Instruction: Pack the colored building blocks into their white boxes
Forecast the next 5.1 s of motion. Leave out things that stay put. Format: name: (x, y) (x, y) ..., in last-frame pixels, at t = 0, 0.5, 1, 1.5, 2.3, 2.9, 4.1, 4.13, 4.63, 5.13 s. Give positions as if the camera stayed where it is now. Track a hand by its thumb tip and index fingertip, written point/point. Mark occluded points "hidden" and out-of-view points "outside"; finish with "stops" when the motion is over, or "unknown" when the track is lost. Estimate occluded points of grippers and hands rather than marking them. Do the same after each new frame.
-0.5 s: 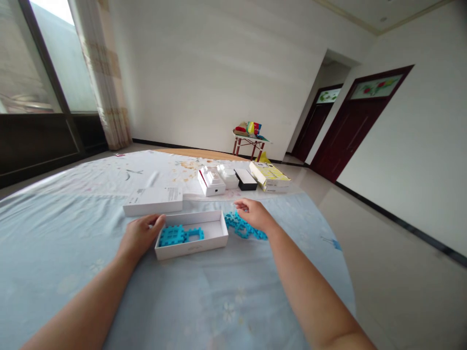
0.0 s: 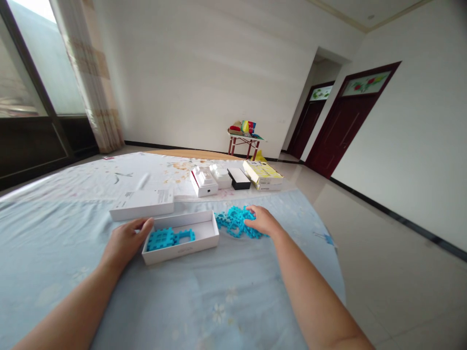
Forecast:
blue square-frame blocks: hidden hidden hidden hidden (256, 224) (246, 217) (184, 235) stops
right hand: (247, 221)/(246, 208) (266, 234)/(261, 217) (264, 234)/(261, 210) (262, 233)/(263, 212) (252, 234)/(254, 214) (241, 222)/(240, 199) (200, 229)/(188, 219) (199, 230)/(187, 219) (232, 207)/(227, 198) (246, 239)/(246, 220)

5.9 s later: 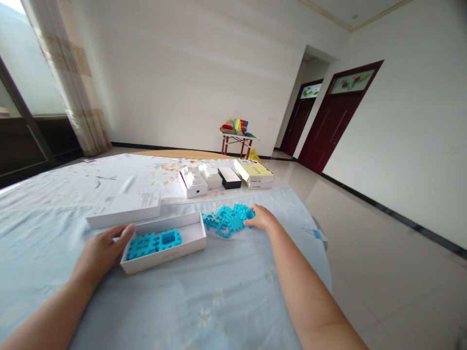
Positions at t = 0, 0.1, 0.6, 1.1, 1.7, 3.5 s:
blue arch-opening block: (250, 214) (250, 214) (256, 205) (247, 213) (203, 219) (192, 237)
right hand: (247, 225)/(250, 210) (247, 225)/(249, 211) (252, 213)/(255, 200) (246, 222)/(248, 209) (208, 230)/(193, 207) unknown

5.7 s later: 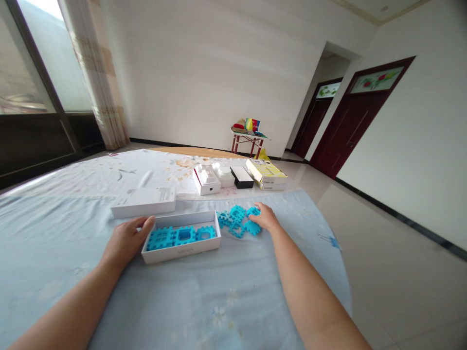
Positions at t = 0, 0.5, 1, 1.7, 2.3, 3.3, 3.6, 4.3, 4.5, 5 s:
blue window-grid block: hidden (259, 212) (258, 213) (206, 228) (207, 234) stops
blue solid square block: (252, 227) (252, 227) (252, 227) (252, 227) (252, 227) (252, 227) (252, 227) (238, 225) stops

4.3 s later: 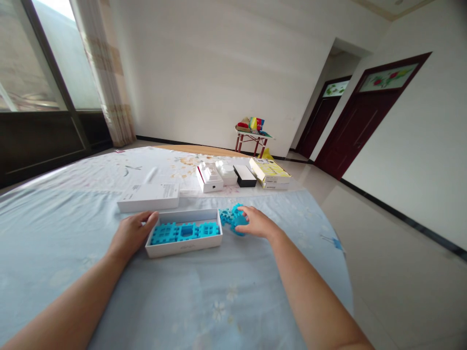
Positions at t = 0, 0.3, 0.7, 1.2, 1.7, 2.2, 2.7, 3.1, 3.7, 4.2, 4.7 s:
blue solid square block: (239, 223) (237, 223) (238, 222) (238, 222) (241, 222) (209, 224) (208, 228) stops
right hand: (237, 230)/(237, 209) (234, 236)/(235, 212) (236, 233)/(236, 210) (238, 233)/(237, 211) (242, 233)/(239, 209) (215, 236)/(202, 208) (211, 236)/(199, 217) (229, 205)/(224, 196) unknown

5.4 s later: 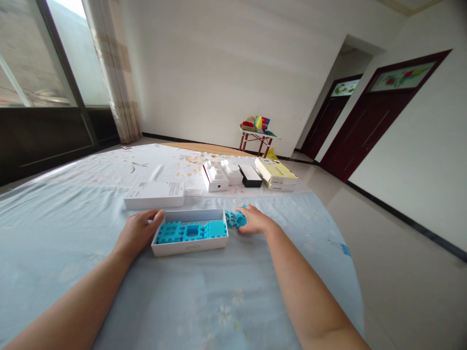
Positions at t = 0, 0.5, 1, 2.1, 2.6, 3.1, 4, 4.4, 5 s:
blue arch and plate blocks: (240, 220) (242, 219) (217, 212) (193, 232) stops
blue four-hole block: hidden (247, 208) (247, 208) (247, 208) (248, 208) (226, 215) (168, 232) stops
right hand: (240, 232)/(235, 210) (244, 230)/(238, 208) (219, 223)/(212, 195) (215, 214)/(204, 203) (247, 216)/(247, 204) unknown

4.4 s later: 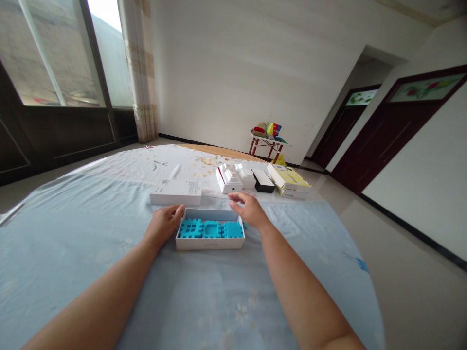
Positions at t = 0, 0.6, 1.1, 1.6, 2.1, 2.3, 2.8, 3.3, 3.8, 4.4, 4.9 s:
small blue toothed pieces: (245, 218) (247, 217) (248, 214) (231, 203) (223, 210) (219, 207) (227, 218) stops
small blue toothed block: hidden hidden (246, 222) (246, 222) (246, 222) (246, 222) (246, 222) (245, 217) (246, 215) (215, 210) (213, 217)
right hand: (231, 205)/(227, 198) (244, 224)/(244, 216) (250, 218)/(250, 207) (236, 206)/(233, 189) (228, 209)/(224, 205) (223, 205)/(220, 202) (241, 206)/(239, 201) (240, 223)/(244, 218) (251, 213)/(249, 210) (221, 208)/(219, 203) (234, 215)/(234, 206)

